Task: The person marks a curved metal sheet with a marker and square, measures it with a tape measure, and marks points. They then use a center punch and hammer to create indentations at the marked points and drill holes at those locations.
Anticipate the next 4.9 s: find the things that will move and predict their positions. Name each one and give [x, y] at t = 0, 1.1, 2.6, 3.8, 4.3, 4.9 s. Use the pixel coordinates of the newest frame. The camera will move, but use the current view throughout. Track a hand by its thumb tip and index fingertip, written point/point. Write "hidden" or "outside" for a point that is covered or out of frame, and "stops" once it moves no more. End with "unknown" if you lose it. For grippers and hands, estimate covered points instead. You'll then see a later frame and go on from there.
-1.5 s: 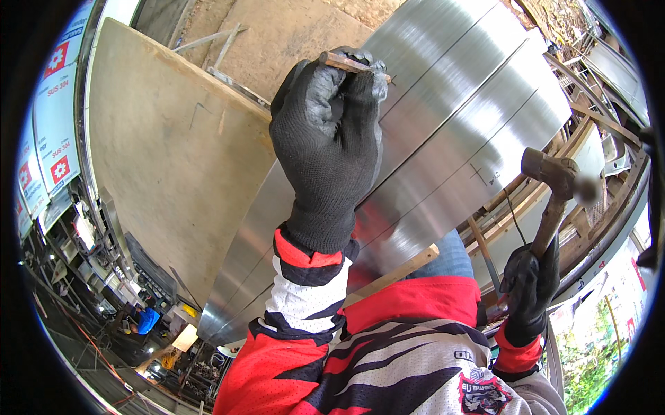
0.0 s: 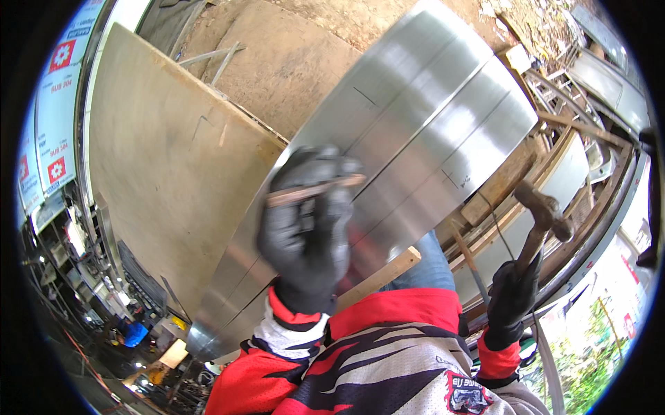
metal center punch: [315, 190] [425, 163] [456, 173] [319, 342] [241, 301] [170, 246]
wooden-handled hammer: [537, 234] [506, 249] [521, 237] [180, 184] [187, 207] [187, 207]
left hand: [338, 195]/[326, 161] [437, 170]/[436, 161] [448, 177]/[451, 164] [319, 336]/[308, 332] [171, 239]/[173, 233] [286, 369]/[285, 362]
right hand: [510, 268]/[537, 240] [482, 281]/[507, 258] [487, 307]/[523, 277] [209, 172]/[190, 163] [218, 238]/[207, 222] [201, 240]/[189, 230]

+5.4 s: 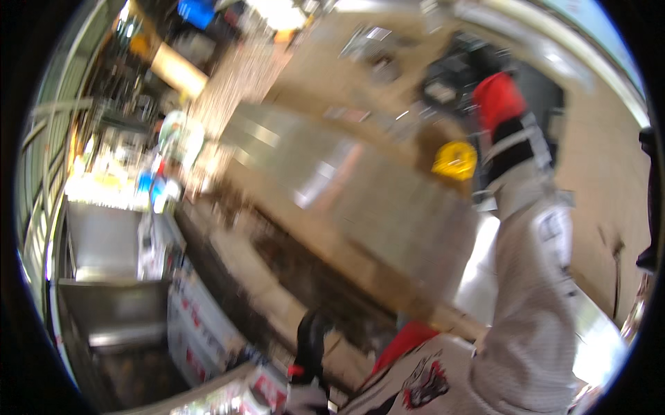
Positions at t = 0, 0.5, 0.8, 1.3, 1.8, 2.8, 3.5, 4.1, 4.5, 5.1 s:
teal and black cordless drill: [462, 71] [488, 31] [577, 144] [338, 293] [306, 238] [303, 230] [302, 220] [300, 216] [297, 210] [296, 218]
left hand: [319, 318]/[323, 313] [284, 266]/[290, 263] [248, 158]/[254, 151] [221, 204]/[230, 181] [231, 201]/[266, 192] [244, 192]/[266, 179] [254, 179]/[272, 161] [249, 176]/[273, 174] [285, 172]/[270, 165] [292, 184]/[257, 172]
right hand: [466, 53]/[470, 54] [491, 45]/[496, 52] [592, 108]/[590, 93] [303, 273]/[315, 260] [268, 256]/[280, 251] [265, 240]/[278, 238] [269, 227]/[285, 228] [275, 210]/[292, 216] [265, 208]/[293, 211] [261, 215]/[291, 213]

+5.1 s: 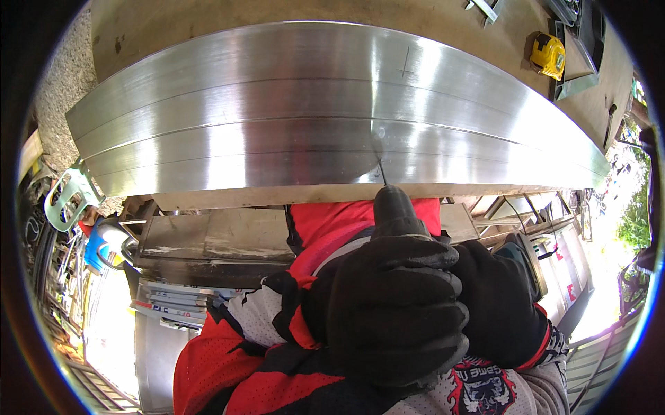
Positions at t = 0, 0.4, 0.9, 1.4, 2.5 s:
left hand: [385, 213]/[338, 274] [378, 222]/[335, 278] [394, 209]/[349, 279] [399, 209]/[375, 266] [388, 211]/[349, 281]
right hand: [423, 308]/[452, 272] [433, 299]/[451, 271] [434, 300]/[445, 266] [441, 294]/[444, 267] [431, 301]/[431, 232]

